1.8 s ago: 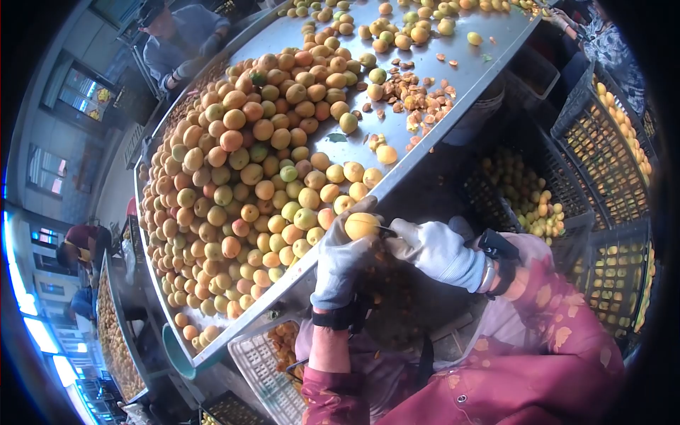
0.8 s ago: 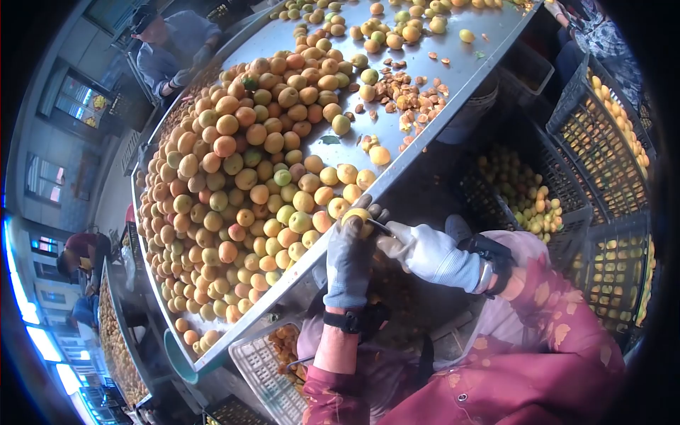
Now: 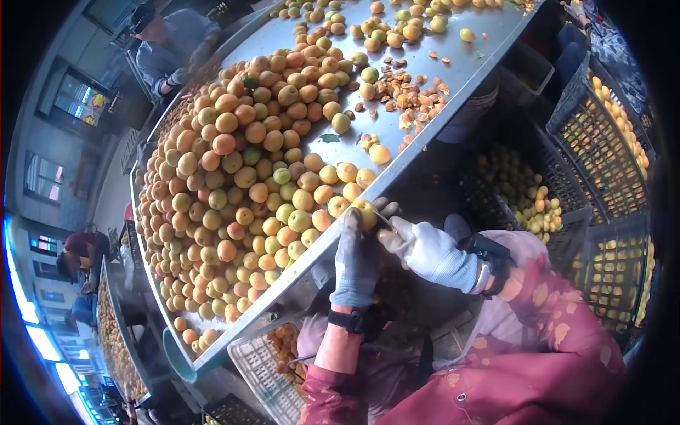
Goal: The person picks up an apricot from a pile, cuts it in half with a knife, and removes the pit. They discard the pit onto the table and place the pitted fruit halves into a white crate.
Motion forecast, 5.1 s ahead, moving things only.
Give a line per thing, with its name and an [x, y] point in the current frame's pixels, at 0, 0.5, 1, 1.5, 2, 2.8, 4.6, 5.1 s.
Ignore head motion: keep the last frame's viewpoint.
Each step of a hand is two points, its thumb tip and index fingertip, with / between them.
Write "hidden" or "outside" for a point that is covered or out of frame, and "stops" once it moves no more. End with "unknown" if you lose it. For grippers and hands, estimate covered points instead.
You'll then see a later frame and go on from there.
red-handled pitting knife: [391, 226] [388, 227] [379, 235] [384, 228] [354, 190] [397, 123] [326, 205] [356, 219]
yellow-orange apricot: [362, 216] [366, 218] [354, 226] [354, 236] [329, 201] [304, 222] [320, 236] [323, 235]
cut apricot half: hidden hidden hidden [376, 206] [371, 165] [356, 147] hidden hidden
left hand: [354, 213]/[379, 200] [349, 215]/[374, 208] [363, 227]/[367, 224] [364, 238]/[363, 221] [324, 202]/[339, 172] [317, 223]/[308, 196] [308, 228]/[306, 215] [299, 220]/[317, 216]
right hand: [383, 236]/[386, 231] [381, 236]/[390, 224] [372, 247]/[374, 242] [377, 241]/[375, 226] [348, 204]/[348, 194] [387, 138]/[391, 126] [296, 208]/[284, 191] [328, 240]/[328, 216]

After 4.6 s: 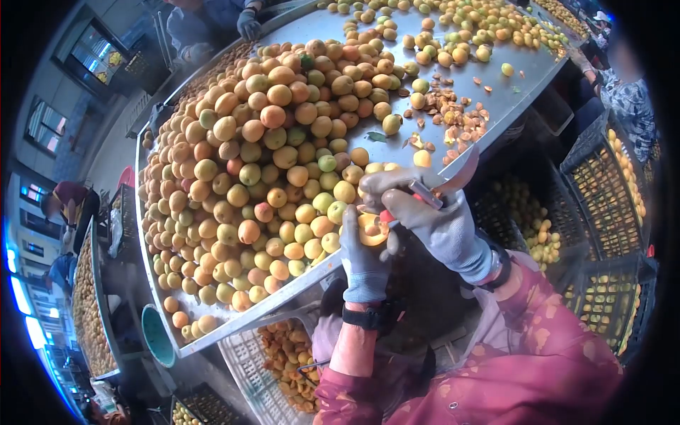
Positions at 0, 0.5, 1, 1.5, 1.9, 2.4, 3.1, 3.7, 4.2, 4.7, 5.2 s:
red-handled pitting knife: [427, 195] [432, 215] [449, 188] [447, 193] [433, 193] [437, 188] [415, 230] [471, 124] [469, 128] [433, 142] [388, 170]
yellow-orange apricot: [371, 229] [374, 230] [380, 233] [377, 231] [375, 228] [378, 226] [397, 241] [399, 237] hidden hidden hidden
left hand: [363, 220]/[358, 207] [355, 210]/[370, 209] [367, 210]/[375, 208] [357, 204]/[374, 210] [351, 207]/[374, 211] [354, 204]/[379, 204] [378, 213]/[392, 210] [388, 219]/[392, 212] [252, 335]/[245, 322] [438, 268]/[441, 247] [452, 254]/[451, 243]
right hand: [396, 193]/[382, 173] [403, 233]/[400, 209] [418, 199]/[407, 202] [418, 200]/[404, 200] [424, 185]/[408, 192] [426, 177]/[415, 182] [404, 237]/[401, 219] [467, 126]/[472, 113] [463, 134]/[459, 133] [430, 150]/[429, 143] [394, 172]/[397, 168]

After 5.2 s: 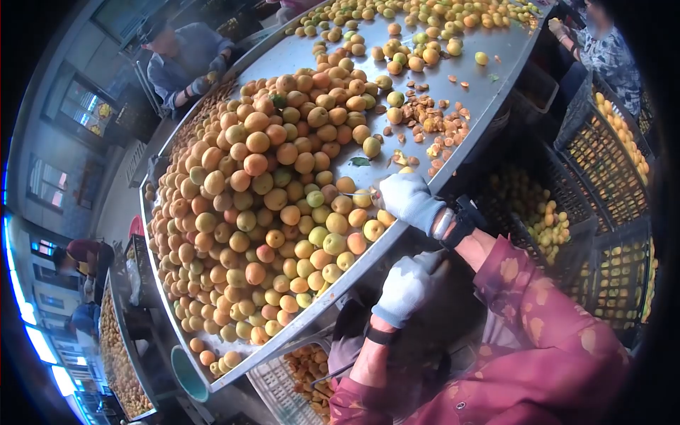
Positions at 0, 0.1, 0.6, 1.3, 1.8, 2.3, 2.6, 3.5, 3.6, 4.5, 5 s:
red-handled pitting knife: [374, 194] [372, 194] [363, 193] [309, 298] [290, 267] [375, 174] [380, 202] [388, 230] [389, 229] [387, 245] [387, 243]
yellow apricot: hidden hidden hidden hidden [291, 287] [356, 204] [362, 228] [343, 235] [345, 235] [355, 239] [357, 235]
left hand: [445, 268]/[444, 258] [438, 267]/[439, 256] [417, 259]/[419, 247] [432, 296]/[432, 285] [428, 282]/[430, 270] [371, 255]/[375, 242] [373, 240]/[341, 205] [357, 242]/[333, 203] [359, 243]/[336, 204] [344, 240]/[356, 212] [365, 236]/[358, 212]
right hand: [379, 196]/[383, 190] [375, 196]/[378, 191] [359, 207]/[362, 195] [316, 301]/[296, 285] [288, 284]/[286, 272] [362, 179]/[350, 198] [365, 211]/[349, 211] [390, 238]/[386, 224] [393, 238]/[390, 223] [389, 258]/[384, 242] [387, 259]/[389, 242]

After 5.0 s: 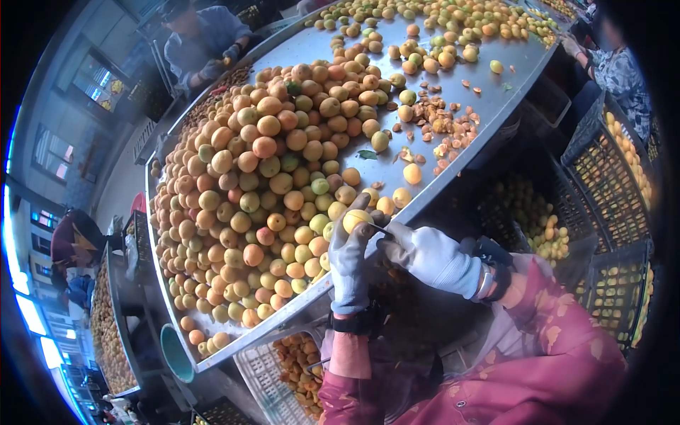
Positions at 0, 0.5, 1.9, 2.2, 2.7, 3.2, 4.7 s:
red-handled pitting knife: [387, 233] [391, 226] [388, 230] [386, 234] [386, 241] [374, 251] [314, 323]
left hand: [366, 223]/[362, 201] [371, 220]/[357, 195] [353, 219]/[383, 218] [353, 223]/[373, 230] [371, 236]/[366, 216] [356, 231]/[369, 223] [354, 233]/[372, 209]
right hand: [385, 248]/[389, 233] [388, 240]/[394, 229] [385, 244]/[389, 224] [380, 247]/[379, 233] [386, 253]/[383, 239] [373, 264]/[361, 261] [311, 328]/[296, 257]

